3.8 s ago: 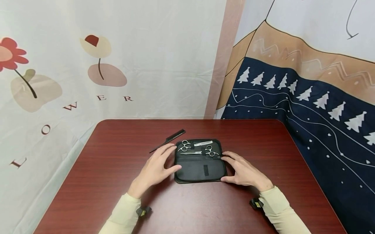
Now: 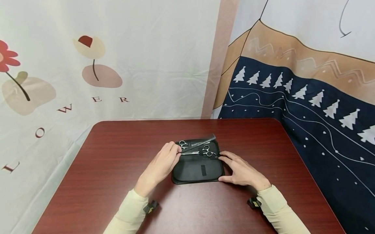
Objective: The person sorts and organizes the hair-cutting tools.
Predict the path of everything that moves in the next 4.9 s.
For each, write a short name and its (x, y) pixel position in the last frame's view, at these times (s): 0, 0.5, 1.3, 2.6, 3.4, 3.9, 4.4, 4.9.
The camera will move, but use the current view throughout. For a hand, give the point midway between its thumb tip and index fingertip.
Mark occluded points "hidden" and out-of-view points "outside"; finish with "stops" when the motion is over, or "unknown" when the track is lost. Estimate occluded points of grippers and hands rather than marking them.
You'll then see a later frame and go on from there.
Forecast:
left hand: (174, 153) (174, 154) (169, 151) (175, 156) (174, 155) (179, 151) (180, 147) (181, 147)
right hand: (214, 169) (215, 167) (215, 143) (199, 152) (200, 153) stops

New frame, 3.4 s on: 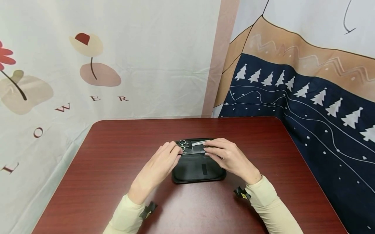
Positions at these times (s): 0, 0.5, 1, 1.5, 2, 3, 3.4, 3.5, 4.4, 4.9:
black tail comb: (195, 150) (195, 148) (199, 147) (203, 148) (202, 151) (200, 151) (200, 151) (200, 151) (195, 153) (188, 156)
left hand: (174, 155) (180, 151) (181, 147) (182, 147) (177, 147) (177, 148) (177, 148) (177, 148) (168, 150) (159, 157)
right hand: (201, 153) (202, 153) (202, 150) (203, 152) (202, 155) (202, 154) (198, 151) (198, 151) (206, 153) (211, 159)

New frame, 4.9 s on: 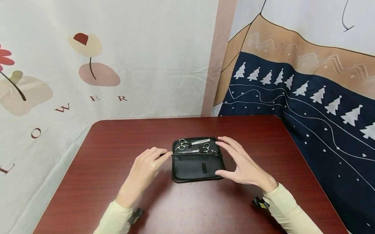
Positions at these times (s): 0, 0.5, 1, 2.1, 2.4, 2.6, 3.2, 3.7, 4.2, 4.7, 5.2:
black tail comb: (187, 155) (177, 160) (174, 164) (173, 167) (173, 167) (172, 167) (175, 172) (180, 172) (181, 174) (183, 174) (187, 172)
left hand: (158, 156) (150, 161) (150, 165) (150, 167) (151, 168) (151, 168) (155, 173) (160, 172) (163, 175) (164, 175) (170, 172)
right hand: (211, 158) (215, 167) (216, 168) stops

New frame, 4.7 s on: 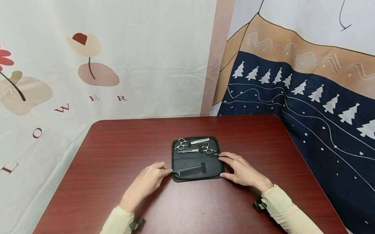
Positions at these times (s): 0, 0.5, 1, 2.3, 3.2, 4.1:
black tail comb: (182, 172) (186, 169) (192, 169) (199, 168) stops
left hand: (163, 172) (169, 170) (174, 168) (184, 168) (183, 162) (171, 142)

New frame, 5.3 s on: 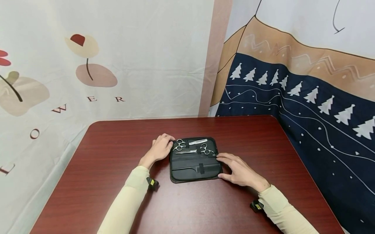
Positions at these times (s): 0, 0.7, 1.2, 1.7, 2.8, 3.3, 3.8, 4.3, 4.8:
black zippered scissor case: (196, 160) (195, 159) (195, 160) (196, 162) (196, 168) stops
left hand: (168, 141) (167, 140) (167, 143) (166, 150) (166, 170) (167, 178) (167, 179) (178, 172) (179, 171)

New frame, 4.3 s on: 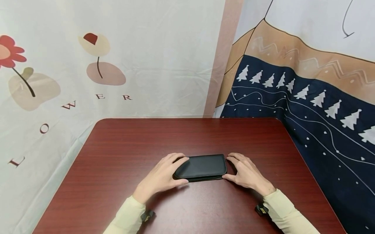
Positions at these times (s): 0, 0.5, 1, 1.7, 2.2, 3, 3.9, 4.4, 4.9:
right hand: (221, 167) (221, 167) (220, 168) (222, 156) (219, 154) (219, 157) (224, 160) (228, 167) (228, 176)

